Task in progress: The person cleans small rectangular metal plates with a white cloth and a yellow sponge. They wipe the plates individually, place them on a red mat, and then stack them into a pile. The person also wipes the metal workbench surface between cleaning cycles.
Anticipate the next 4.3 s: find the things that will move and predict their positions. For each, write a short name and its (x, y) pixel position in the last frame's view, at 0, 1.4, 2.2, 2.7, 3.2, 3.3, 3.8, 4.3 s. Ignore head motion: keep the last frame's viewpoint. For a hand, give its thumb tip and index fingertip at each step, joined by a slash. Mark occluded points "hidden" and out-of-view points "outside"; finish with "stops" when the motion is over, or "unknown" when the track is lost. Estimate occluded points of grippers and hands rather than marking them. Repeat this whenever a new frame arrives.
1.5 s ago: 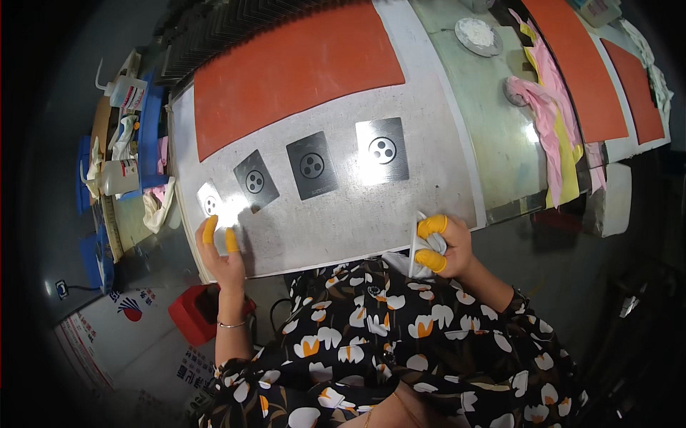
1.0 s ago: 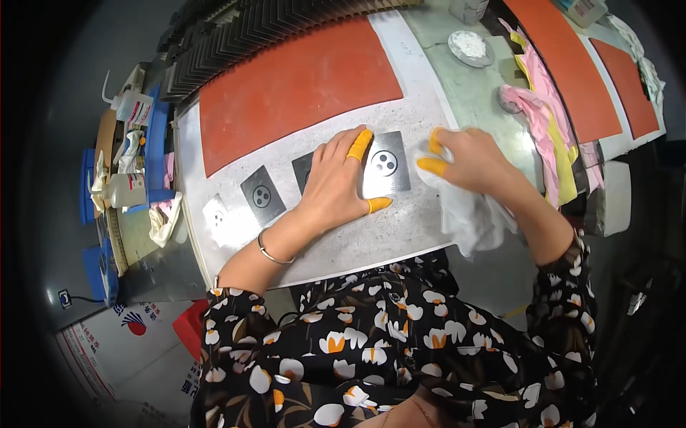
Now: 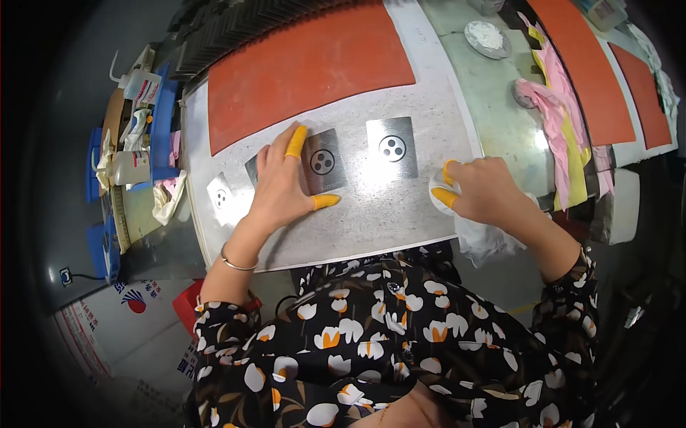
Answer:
metal plate with round three-hole motif: (323, 162) outside hidden hidden hidden hidden hidden hidden
metal plate with round three-hole motif: (222, 198) (222, 198) (222, 198) (224, 202) (160, 84) (183, 13) outside hidden
white wiping cloth: (480, 230) (490, 234) (502, 231) (509, 234) (492, 230) (490, 229) (485, 241) (482, 226)
left hand: (332, 197)/(305, 130) (243, 0)/outside (237, 231)/(206, 183) (236, 227)/(212, 189) (175, 102)/(146, 72) (187, 25)/(170, 9) (254, 2)/outside (302, 140)/(299, 86)
right hand: (441, 191)/(458, 183) (513, 187)/(520, 187) (524, 170)/(527, 168) (530, 170)/(532, 168) (515, 167)/(518, 172) (514, 168)/(517, 174) (515, 188)/(519, 189) (501, 174)/(509, 172)

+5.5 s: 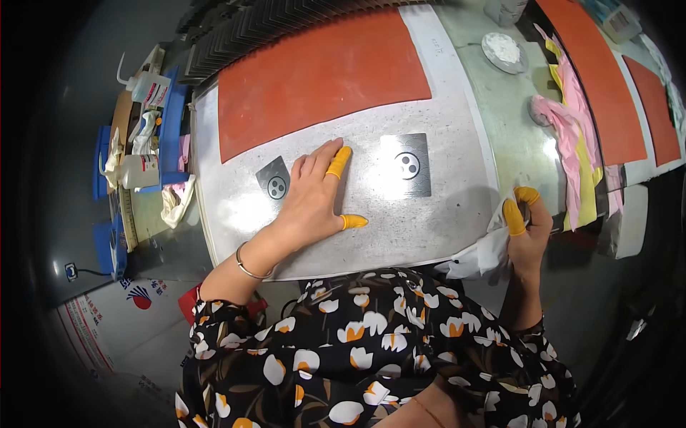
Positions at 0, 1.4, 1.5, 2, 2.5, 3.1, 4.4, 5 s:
metal plate with round three-hole motif: (406, 166) (406, 166) (406, 166) (406, 166) (410, 171) outside hidden hidden
white wiping cloth: (485, 249) (459, 212) (461, 219) (469, 208) (493, 212) (480, 243) (496, 244) (498, 246)
left hand: (352, 221)/(343, 153) (388, 207)/(379, 177) (390, 206)/(379, 176) (383, 214)/(374, 174) (404, 208)/(401, 137) (226, 15)/outside (275, 225)/(247, 176) (278, 223)/(253, 185)
right hand: (505, 200)/(511, 194) (412, 153)/(416, 151) (411, 154)/(414, 151) (429, 142)/(436, 140) (467, 151)/(482, 150) (491, 191)/(499, 191) (515, 182)/(516, 184) (517, 180)/(517, 182)

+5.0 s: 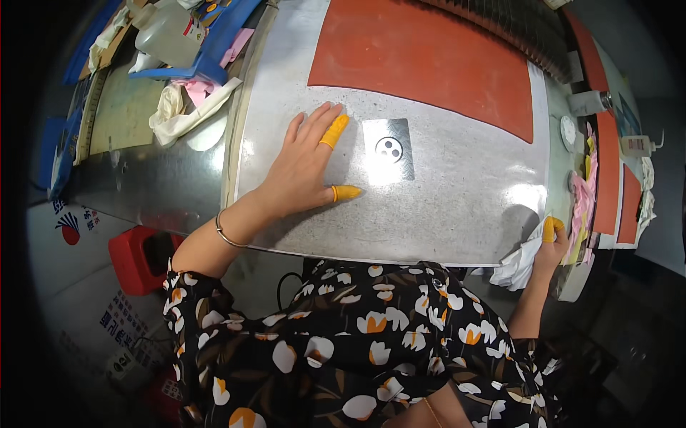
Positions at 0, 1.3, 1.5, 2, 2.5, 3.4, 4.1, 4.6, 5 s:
metal plate with round three-hole motif: (389, 150) (411, 0) outside outside outside hidden hidden hidden hidden
white wiping cloth: (518, 264) (513, 265) (514, 262) (517, 269) (518, 268) (521, 269) (518, 268) (553, 244) (558, 233)
left hand: (348, 187)/(337, 131) (397, 28)/outside outside outside outside outside outside outside outside
right hand: (547, 222)/(544, 222) (538, 227)/(537, 230) (539, 226)/(537, 230) (543, 233)/(539, 238) (544, 234)/(539, 238) (545, 240)/(538, 244) (547, 238)/(539, 241) (554, 204)/(561, 204) (569, 197)/(573, 190)

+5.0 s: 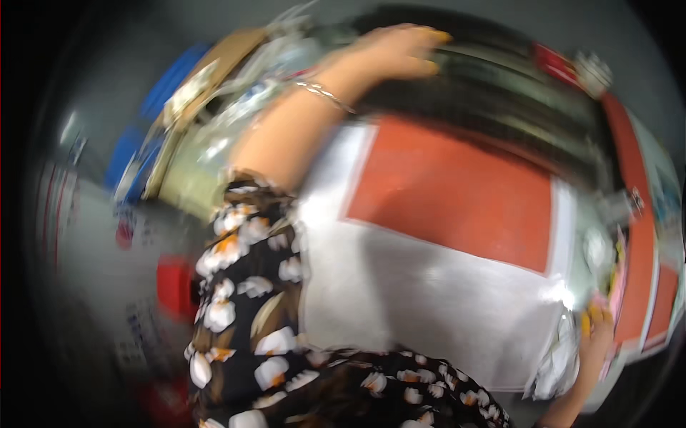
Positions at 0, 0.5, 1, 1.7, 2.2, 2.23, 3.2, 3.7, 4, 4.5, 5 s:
metal plate with round three-hole motif: hidden hidden hidden hidden (370, 82) (370, 82) (364, 85) (393, 18) (434, 55) (438, 60) (439, 60)
cream rag: (235, 205) (235, 205) (371, 332) (512, 359) (520, 345) (519, 344) (517, 347) (516, 346) stops
left hand: (440, 74)/(452, 48) (227, 204)/(213, 202) (335, 292)/(341, 288) (366, 109)/(374, 63) (347, 98)/(377, 72) (348, 100)/(377, 74) (345, 100)/(370, 76) (370, 31)/(382, 7) (419, 62)/(429, 43) (423, 69)/(436, 48) (422, 69)/(437, 48)
right hand: (586, 320)/(593, 311) (509, 297)/(513, 287) (355, 315)/(358, 302) (533, 332)/(522, 331) (534, 336)/(522, 335) (534, 336)/(521, 335) (530, 335)/(520, 334) (531, 333)/(520, 332) (533, 336)/(522, 337) stops

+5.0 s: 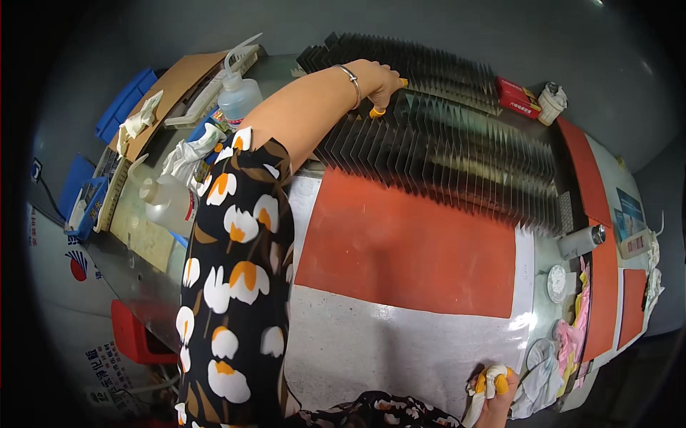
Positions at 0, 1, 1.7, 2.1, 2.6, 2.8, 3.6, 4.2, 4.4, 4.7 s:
metal plate with round three-hole motif: (392, 100) (395, 103) (402, 103) (389, 77) (394, 89) (389, 91) (396, 105) (386, 83) (393, 108) (399, 341)
cream rag: (487, 385) (487, 385) (484, 385) (485, 385) (483, 384) (484, 384) (487, 383) (490, 383) (493, 385) (452, 387)
left hand: (373, 111)/(391, 86) (376, 113)/(392, 90) (383, 108)/(399, 88) (369, 88)/(383, 64) (373, 99)/(387, 74) (369, 98)/(385, 75) (375, 113)/(388, 91) (369, 95)/(384, 65) (371, 130)/(402, 63) (377, 362)/(394, 315)
right hand: (499, 375)/(491, 374) (501, 375)/(490, 375) (500, 373)/(491, 374) (504, 373)/(495, 373) (503, 376)/(493, 373) (502, 373)/(492, 373) (499, 375)/(489, 376) (499, 375)/(484, 377) (499, 373)/(491, 373) (463, 369)/(452, 370)

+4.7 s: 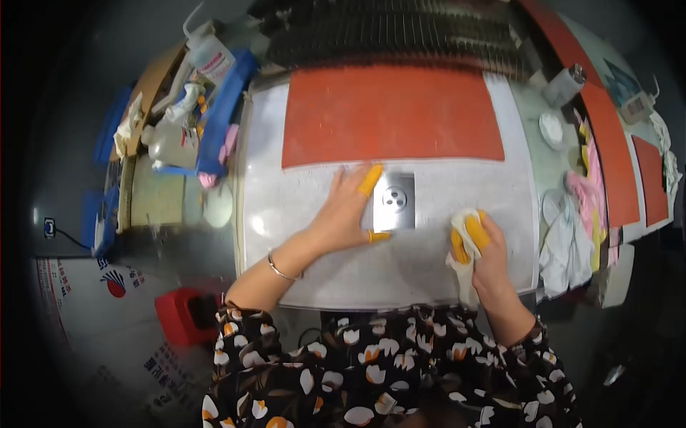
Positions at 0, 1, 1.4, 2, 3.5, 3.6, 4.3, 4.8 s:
metal plate with round three-hole motif: (394, 200) (393, 208) (393, 208) (393, 208) (393, 208) (393, 208) (326, 35) outside
white wiping cloth: (564, 246) (550, 256) (560, 256) (447, 251) (480, 308) (510, 291) (540, 255) (546, 257)
cream rag: (464, 246) (236, 213) stops
left hand: (379, 231)/(378, 167) (229, 220)/(219, 203) (216, 206)/(194, 191) (382, 275)/(379, 241) (376, 240)/(372, 190) (391, 253)/(380, 190) (335, 60)/(316, 3) (345, 13)/outside
right hand: (469, 220)/(459, 223) (547, 212)/(560, 192) (561, 221)/(562, 210) (409, 189)/(419, 174) (448, 283)/(451, 279) (515, 236)/(521, 233) (555, 200)/(560, 200) (559, 207)/(563, 208)

